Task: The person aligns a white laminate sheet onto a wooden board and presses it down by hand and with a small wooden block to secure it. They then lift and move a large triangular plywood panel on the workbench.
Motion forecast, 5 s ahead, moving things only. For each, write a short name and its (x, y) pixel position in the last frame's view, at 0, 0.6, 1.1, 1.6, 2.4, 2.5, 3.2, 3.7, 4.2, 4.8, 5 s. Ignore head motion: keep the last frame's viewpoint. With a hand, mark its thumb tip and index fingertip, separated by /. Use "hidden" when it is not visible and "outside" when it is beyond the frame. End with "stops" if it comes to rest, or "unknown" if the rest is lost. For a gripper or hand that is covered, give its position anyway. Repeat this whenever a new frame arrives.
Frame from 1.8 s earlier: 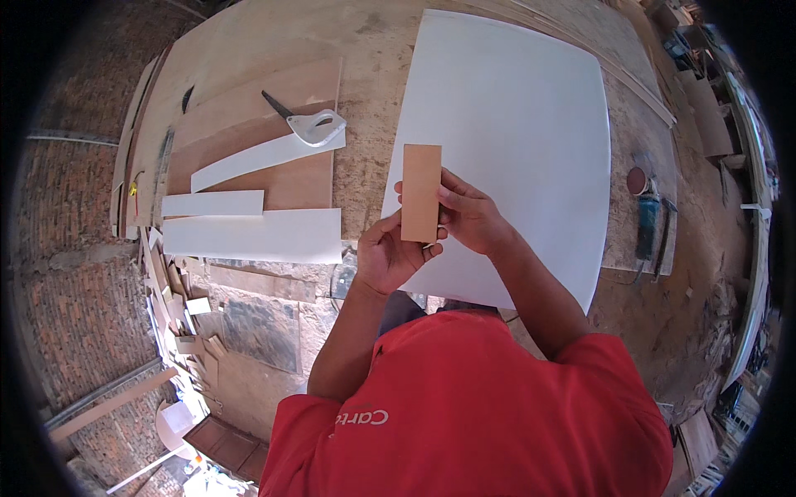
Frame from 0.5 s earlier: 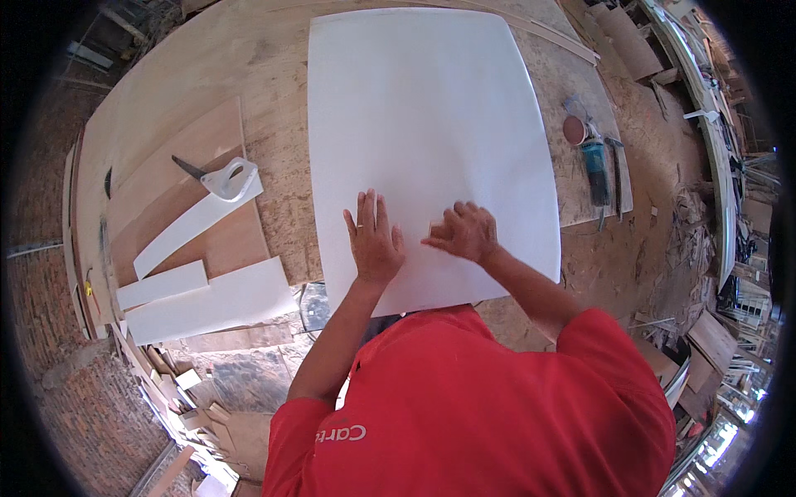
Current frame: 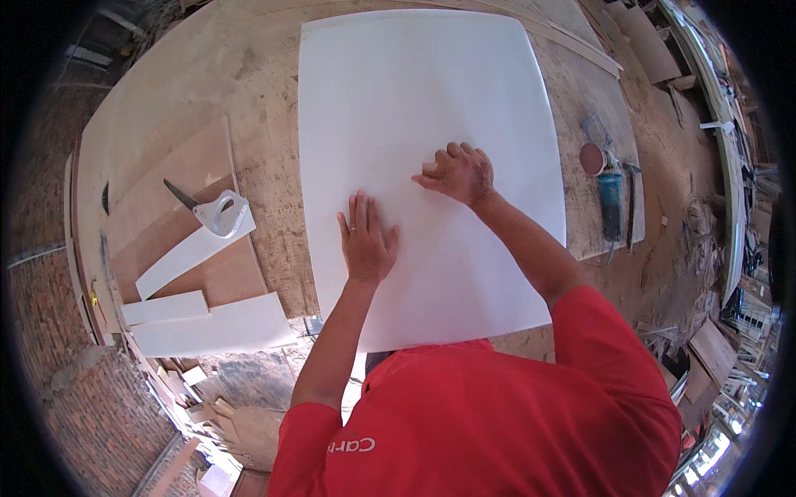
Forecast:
small wooden block: (445, 170) (420, 40) (423, 1) (429, 93) (475, 324) (471, 302) (459, 21) (481, 113) (494, 239) (513, 285) (518, 194)
left hand: (392, 228)/(368, 199) (392, 238)/(366, 208) (395, 243)/(369, 211) (392, 229)/(366, 199) (393, 214)/(366, 185) (392, 216)/(365, 188) (389, 242)/(364, 208) (389, 241)/(365, 206) (384, 217)/(361, 188) (381, 216)/(358, 187) (381, 224)/(358, 195)
right hand: (419, 178)/(443, 169) (395, 49)/(416, 39) (396, 9)/outside (401, 98)/(424, 95) (452, 325)/(476, 332) (450, 299)/(474, 305) (438, 24)/(460, 15) (446, 17)/(464, 19) (472, 236)/(491, 239) (493, 277)/(512, 285) (497, 190)/(514, 198)

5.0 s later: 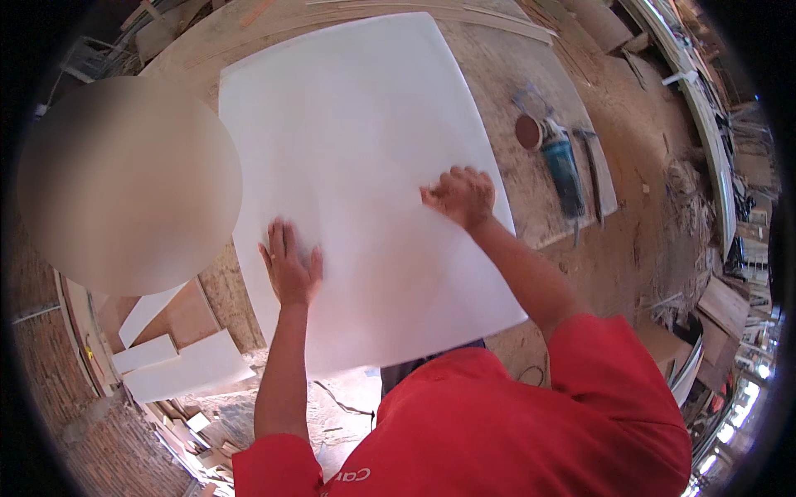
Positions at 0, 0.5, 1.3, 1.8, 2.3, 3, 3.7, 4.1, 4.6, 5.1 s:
small wooden block: (450, 190) (412, 27) (436, 103) (512, 341) (489, 223) (469, 146) (447, 83) (505, 273) (494, 308) (429, 82)
left hand: (314, 249)/(286, 224) (317, 267)/(286, 240) (313, 255)/(285, 227) (311, 237)/(283, 212) (308, 249)/(282, 224) (314, 270)/(284, 242) (311, 259)/(284, 230) (311, 238)/(284, 213) (315, 242)/(287, 217) (319, 264)/(289, 234)
right hand: (426, 191)/(447, 196) (385, 32)/(404, 29) (403, 108)/(426, 103) (483, 341)/(504, 345) (463, 221)/(483, 227) (395, 18)/(409, 14) (414, 84)/(435, 83) (480, 273)/(501, 276) (470, 306)/(490, 314) (400, 84)/(421, 84)

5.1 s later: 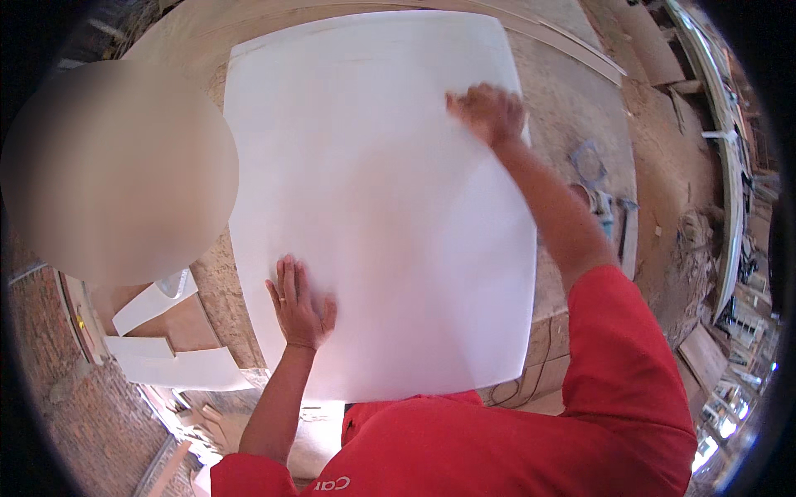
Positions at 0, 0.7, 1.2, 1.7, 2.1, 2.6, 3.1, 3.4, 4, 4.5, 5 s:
small wooden block: (483, 107) (465, 19) (480, 262) (448, 384) (428, 275) (399, 31) outside (408, 110) (406, 398) (369, 300) (332, 40)
left hand: (328, 295)/(299, 262) (331, 300)/(301, 264) (330, 277)/(299, 245) (291, 281)/(262, 255) (297, 299)/(265, 272) unknown
right hand: (448, 103)/(471, 105) (434, 18)/(460, 11) (447, 254)/(470, 252) (427, 377)/(444, 386) (403, 266)/(425, 276) (365, 36)/(392, 35) (375, 8)/outside (371, 81)/(399, 78) (380, 388)/(398, 397) (344, 293)/(366, 305) (294, 57)/(323, 48)

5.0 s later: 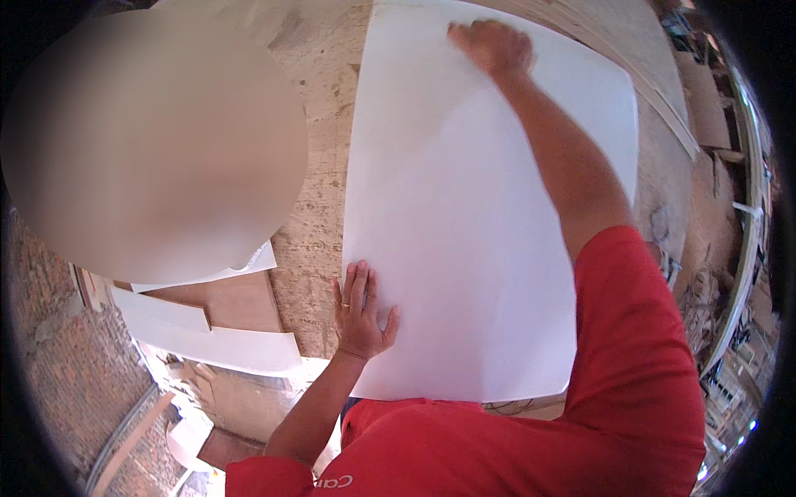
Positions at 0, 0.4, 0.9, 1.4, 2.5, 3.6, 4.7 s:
small wooden block: (490, 31) outside (531, 150) (480, 387) (538, 181) (495, 367) (564, 98)
left hand: (393, 309)/(369, 271) (396, 314)/(372, 276) (391, 295)/(369, 258) (395, 276)/(372, 239) (391, 293)/(366, 256) (398, 279)/(373, 241) (392, 299)/(370, 260)
right hand: (448, 31)/(471, 33) outside (496, 141)/(517, 142) (457, 376)/(472, 385) (511, 171)/(525, 172) (482, 351)/(489, 360) (523, 69)/(536, 78)

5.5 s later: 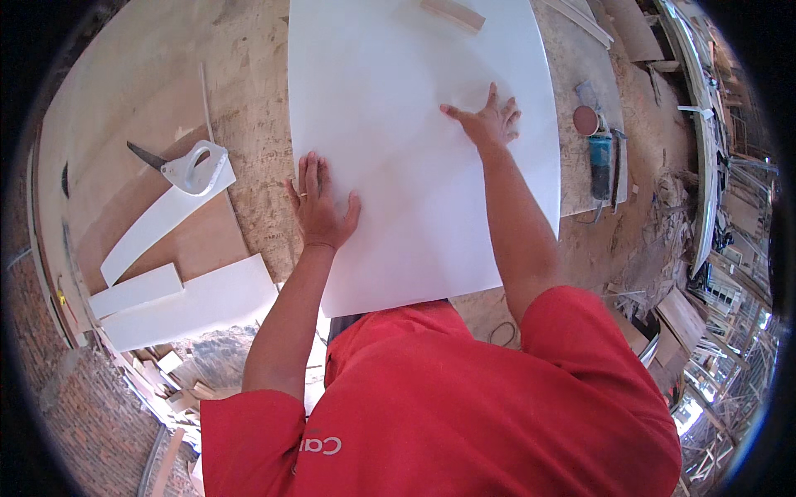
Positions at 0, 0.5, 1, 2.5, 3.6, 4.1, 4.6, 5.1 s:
small wooden block: (453, 14) (453, 14) (453, 14) (464, 41) (451, 116) (449, 118) (479, 85) (462, 206)
right hand: (441, 111)/(497, 88) (446, 125)/(504, 98) (441, 104)/(490, 75) (444, 45)/(462, 20) (445, 103)/(466, 108) (442, 108)/(463, 113) (467, 82)/(477, 74) (440, 212)/(459, 205)

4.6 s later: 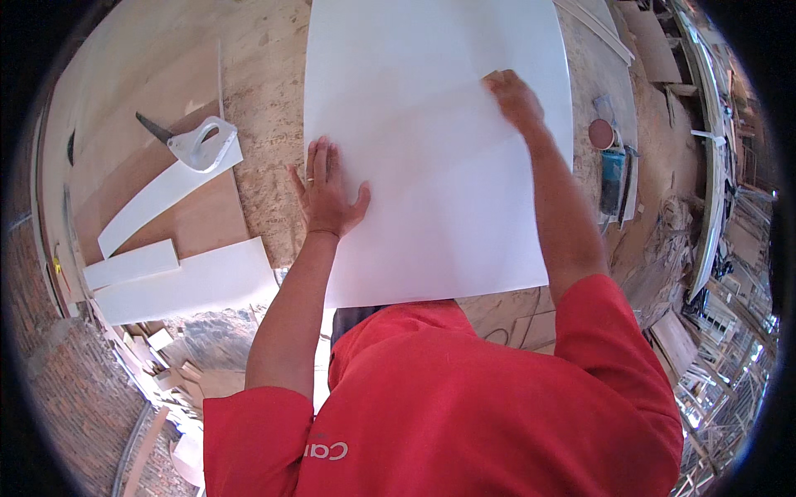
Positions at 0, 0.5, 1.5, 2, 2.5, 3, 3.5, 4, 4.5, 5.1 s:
small wooden block: (499, 87) (471, 207) (474, 145) (478, 132) (478, 117) (473, 121) (472, 107) (473, 117) stops
right hand: (487, 83)/(497, 77) (447, 211)/(468, 206) (451, 161)/(464, 108) (462, 144)/(473, 105) (471, 122)/(481, 102) (464, 125)/(475, 106) stops

